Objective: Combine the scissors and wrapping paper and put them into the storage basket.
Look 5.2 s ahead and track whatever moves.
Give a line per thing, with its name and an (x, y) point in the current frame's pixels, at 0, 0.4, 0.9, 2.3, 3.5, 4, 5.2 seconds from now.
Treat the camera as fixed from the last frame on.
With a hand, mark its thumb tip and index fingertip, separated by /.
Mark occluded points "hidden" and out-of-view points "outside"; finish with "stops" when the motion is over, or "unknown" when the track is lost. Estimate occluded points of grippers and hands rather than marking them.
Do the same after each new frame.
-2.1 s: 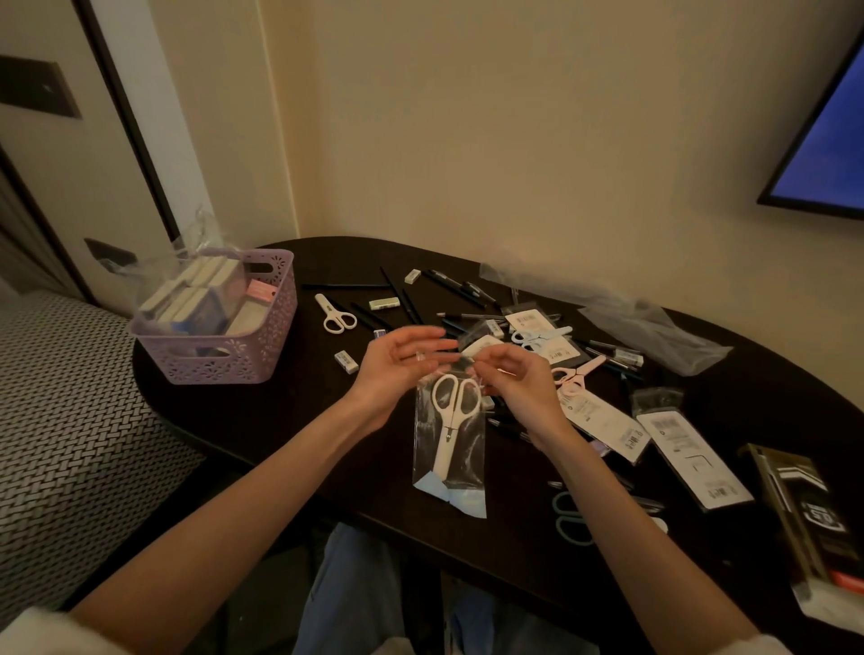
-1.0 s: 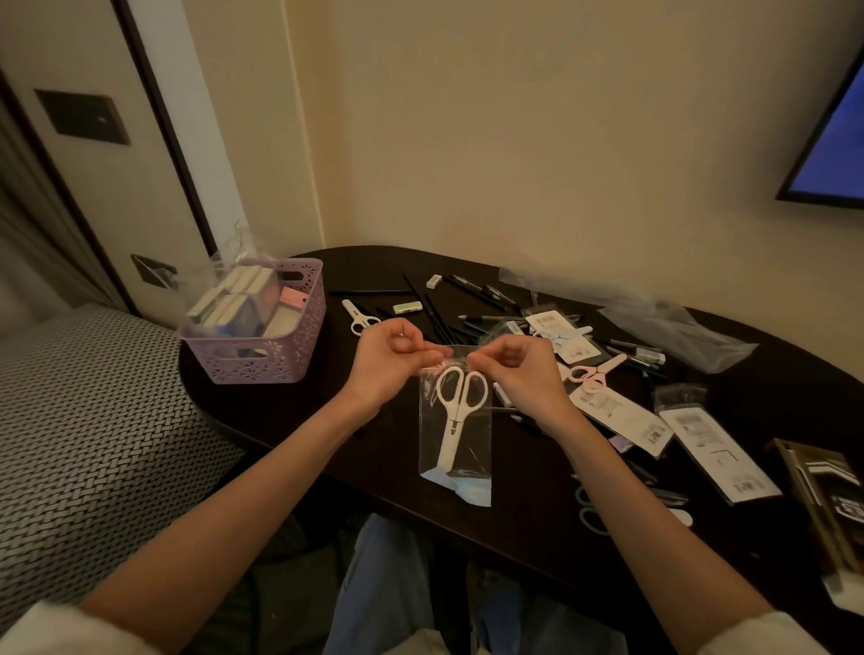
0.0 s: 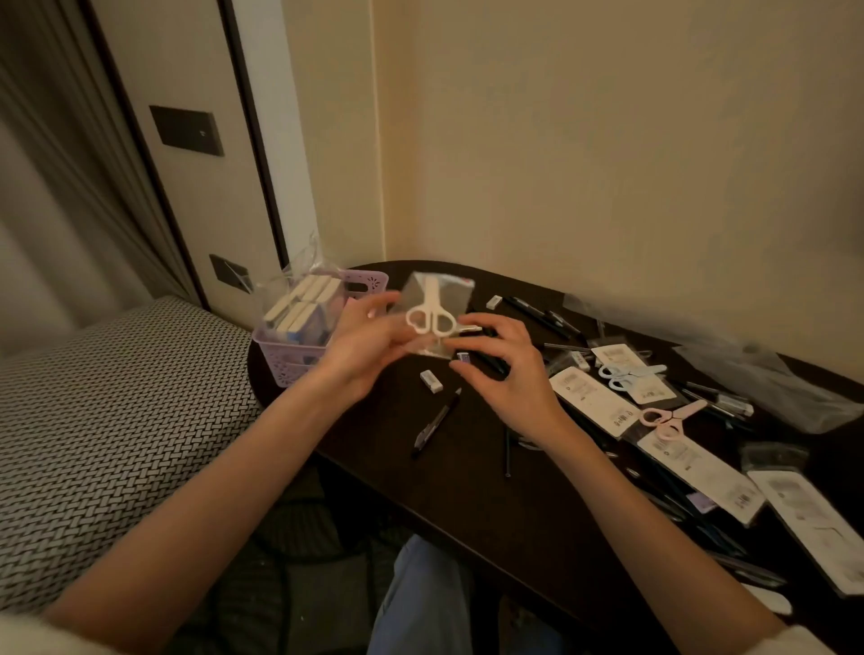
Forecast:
white scissors in clear bag: (433, 309) (356, 300) (348, 312) (354, 333) hidden hidden hidden
light blue scissors: (630, 375) (630, 375) (630, 375) (630, 375) (618, 374) (641, 324) (617, 367)
scissors sleeve with white card: (593, 401) (593, 401) (593, 401) (593, 401) (604, 389) (602, 331) (573, 446)
left hand: (419, 327)/(405, 297) (345, 316)/(347, 291) (333, 311)/(334, 296) (494, 373)/(500, 360) (552, 353)/(554, 356) (563, 290)/(566, 292) (558, 378)/(570, 375)
right hand: (451, 361)/(446, 337) (422, 372)/(408, 358) (382, 367)/(366, 329) (590, 418)/(597, 379) (632, 372)/(629, 365) (639, 343)/(645, 324) (606, 376)/(606, 366)

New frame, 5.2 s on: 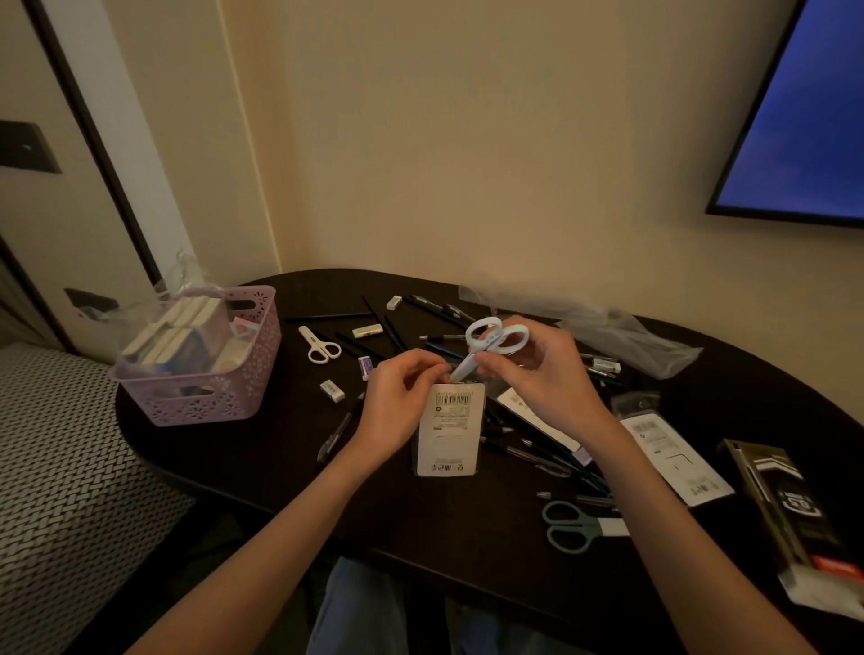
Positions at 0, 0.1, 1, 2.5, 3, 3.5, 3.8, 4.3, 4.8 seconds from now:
light blue scissors: (485, 347) (485, 351) (458, 387) hidden hidden hidden (378, 397) (225, 310) (232, 335)
scissors sleeve with white card: (450, 428) (450, 431) (451, 431) (457, 437) (448, 441) (411, 382) (383, 390) (229, 304) (229, 331)
left hand: (441, 366)/(451, 362) (442, 373)/(453, 366) (440, 373)/(454, 372) (427, 419)/(441, 400) (422, 410)/(409, 395) (392, 388)/(381, 382) (339, 391)/(359, 390) (211, 324)/(203, 320) (213, 338)/(204, 338)
right hand: (476, 357)/(475, 347) (475, 361)/(475, 351) (456, 392)/(456, 387) (481, 412)/(473, 403) (468, 411)/(464, 393) (439, 398)/(434, 375) (397, 424)/(383, 407) (325, 398)/(317, 363) (303, 392)/(308, 349)

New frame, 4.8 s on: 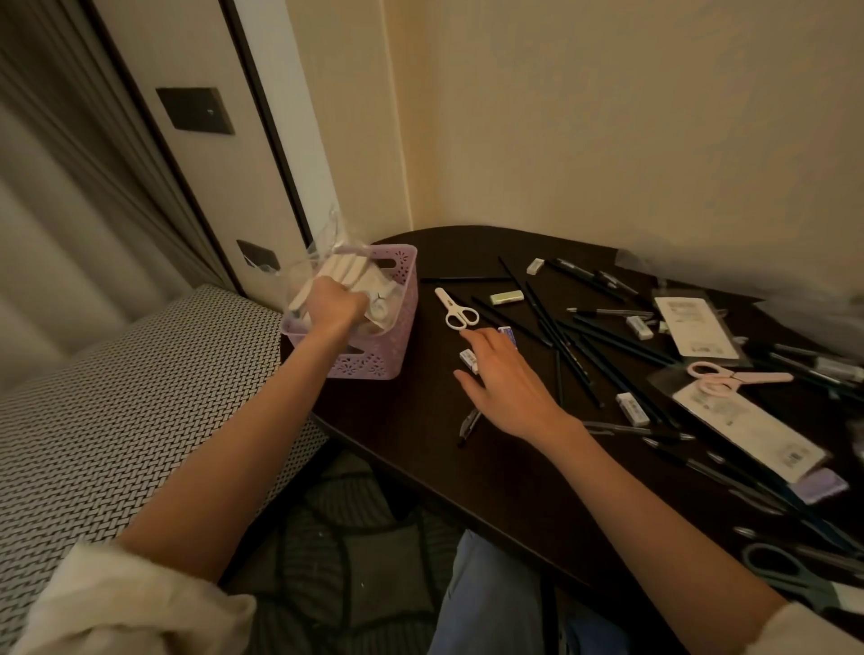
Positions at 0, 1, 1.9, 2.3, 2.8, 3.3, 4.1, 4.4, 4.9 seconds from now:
light blue scissors: (382, 297) (384, 319) hidden hidden hidden hidden hidden hidden hidden
pink scissors: (733, 380) (733, 380) (732, 385) (750, 352) (801, 313) (782, 303) (717, 340) (699, 355) (693, 382)
scissors sleeve with white card: (748, 429) (748, 429) (771, 433) (745, 415) (721, 395) (677, 462) (693, 483) (682, 489) (674, 474)
left hand: (364, 299)/(356, 298) (487, 314)/(481, 288) (674, 374)/(652, 371) (648, 368)/(647, 358) (645, 317)/(641, 313) (640, 351)/(651, 340) (639, 369)/(651, 374) (634, 367)/(649, 370) (634, 431)/(648, 404)
right hand: (453, 366)/(458, 319) (723, 423)/(721, 385) (760, 389)/(754, 374) (759, 364)/(761, 355) (778, 331)/(766, 330) (768, 313)/(757, 301) (705, 347)/(702, 338) (689, 364)/(682, 353) (684, 381)/(685, 385)

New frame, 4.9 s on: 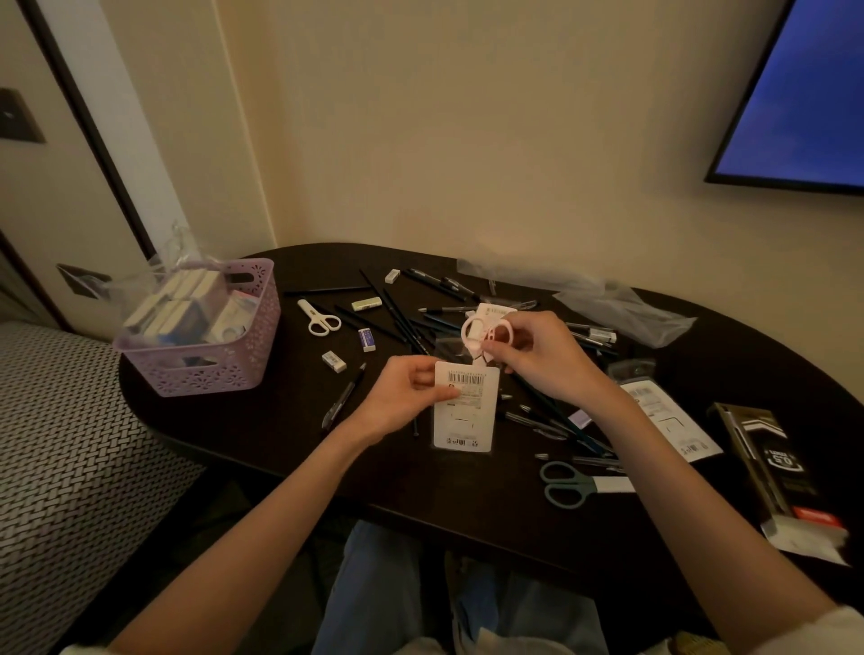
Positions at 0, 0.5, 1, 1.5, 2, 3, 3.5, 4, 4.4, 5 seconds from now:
pink scissors: (485, 343) (471, 356) hidden hidden hidden hidden hidden hidden (312, 316) (237, 311)
scissors sleeve with white card: (464, 405) (467, 398) (466, 396) (468, 395) (467, 393) (468, 396) (469, 397) (390, 330) (309, 309) (233, 296)
left hand: (455, 390)/(462, 367) (445, 376)/(449, 367) (445, 376)/(449, 367) (452, 367)/(458, 346) (448, 360)/(458, 345) (455, 366)/(449, 340) (452, 367)/(452, 362) (362, 330)/(381, 347) (292, 324)/(295, 322) (219, 300)/(211, 300)
right hand: (479, 344)/(481, 346) (478, 352)/(474, 344) (477, 358)/(471, 352) (485, 377)/(470, 352) (485, 362)/(482, 339) (486, 367)/(486, 346) (487, 371)/(490, 367) (421, 341)/(416, 329) (357, 354)/(339, 336) (353, 362)/(341, 333)

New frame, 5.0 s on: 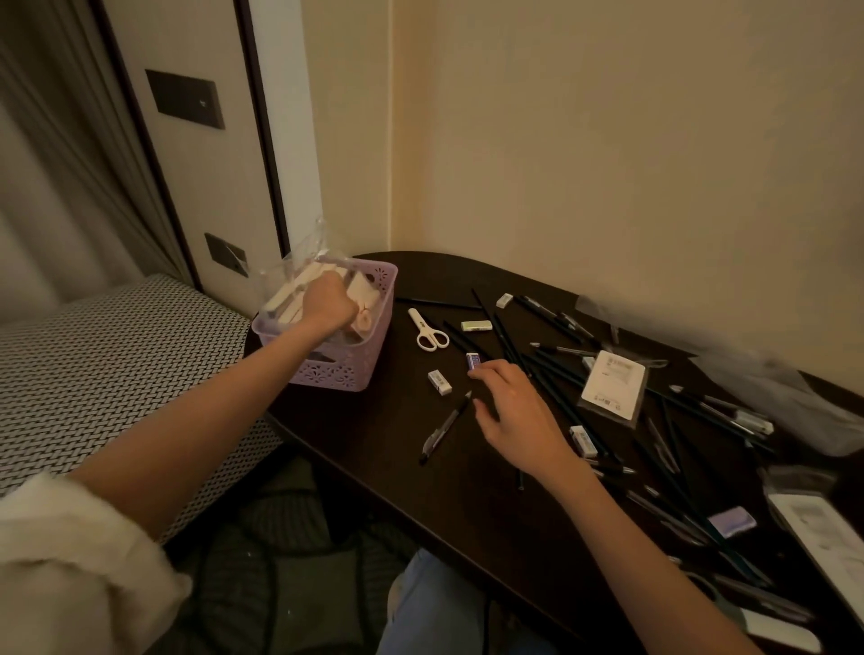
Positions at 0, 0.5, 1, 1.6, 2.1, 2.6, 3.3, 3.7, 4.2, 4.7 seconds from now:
scissors sleeve with white card: (362, 300) (366, 307) (365, 306) (359, 321) stops
small white scissors: (428, 331) (428, 331) (428, 331) (428, 331) (432, 331) (431, 319) (603, 482) (608, 519) (634, 546) (634, 546)
scissors sleeve with white card: (614, 385) (614, 385) (614, 385) (617, 381) (632, 365) (620, 379) (705, 450) (644, 465) (567, 418) (550, 434)
left hand: (349, 302)/(342, 300) (360, 322)/(355, 330) (364, 315)/(357, 311) (436, 336)/(436, 325) (440, 346)/(428, 343) (426, 328)/(426, 326) (570, 494)/(572, 487) (578, 533)/(576, 522) (582, 455)/(592, 455) (577, 486)/(575, 468)
right hand: (472, 396)/(464, 362) (475, 392)/(467, 359) (498, 401)/(493, 363) (588, 416)/(585, 372) (622, 383)/(617, 383) (672, 365)/(669, 355) (792, 504)/(784, 487) (710, 501)/(697, 485) (641, 472)/(629, 460) (624, 481)/(635, 480)

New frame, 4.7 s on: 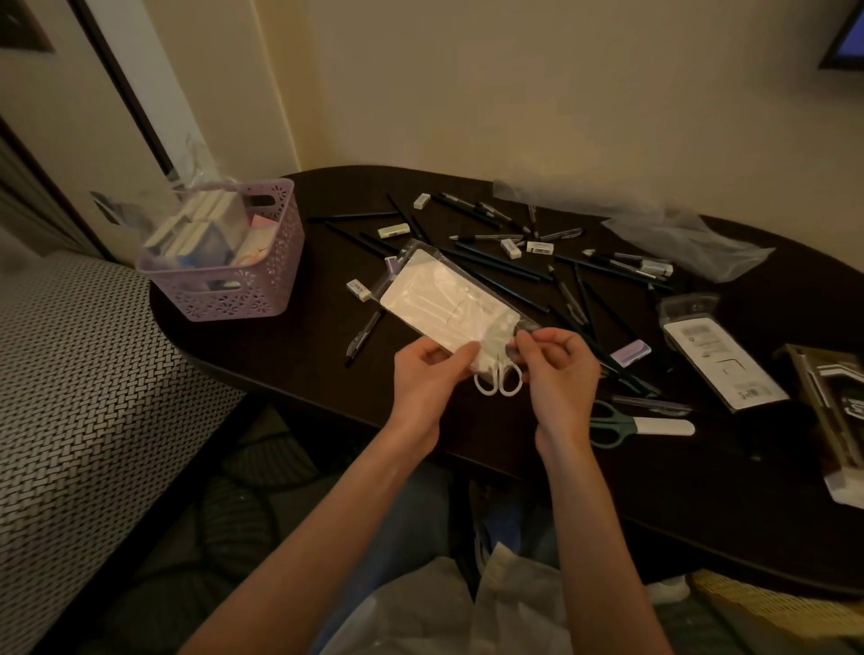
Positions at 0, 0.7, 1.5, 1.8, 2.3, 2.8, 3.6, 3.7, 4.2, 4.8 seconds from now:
small white scissors: (498, 374) (498, 374) (498, 374) (498, 374) (493, 356) (493, 351) (559, 259) (572, 244) (514, 278) (491, 292)
scissors sleeve with white card: (448, 304) (454, 315) (466, 310) (456, 290) (441, 313) (439, 310) (425, 304) (425, 306) (438, 315) (460, 324)
left hand: (477, 346)/(475, 330) (494, 374)/(476, 339) (467, 296)/(476, 273) (470, 310)/(452, 259) (464, 348)/(457, 277) (461, 342)/(450, 261) (453, 332)/(435, 285) (453, 334)/(435, 288) (465, 343)/(455, 292) (490, 353)/(477, 281)
right hand: (520, 332)/(531, 330) (510, 343)/(517, 331) (487, 346)/(479, 336) (513, 339)/(514, 322) (489, 384)/(479, 365) (492, 381)/(487, 370) (579, 269)/(555, 264) (596, 251)/(567, 247) (531, 270)/(502, 282) (497, 289)/(497, 281)

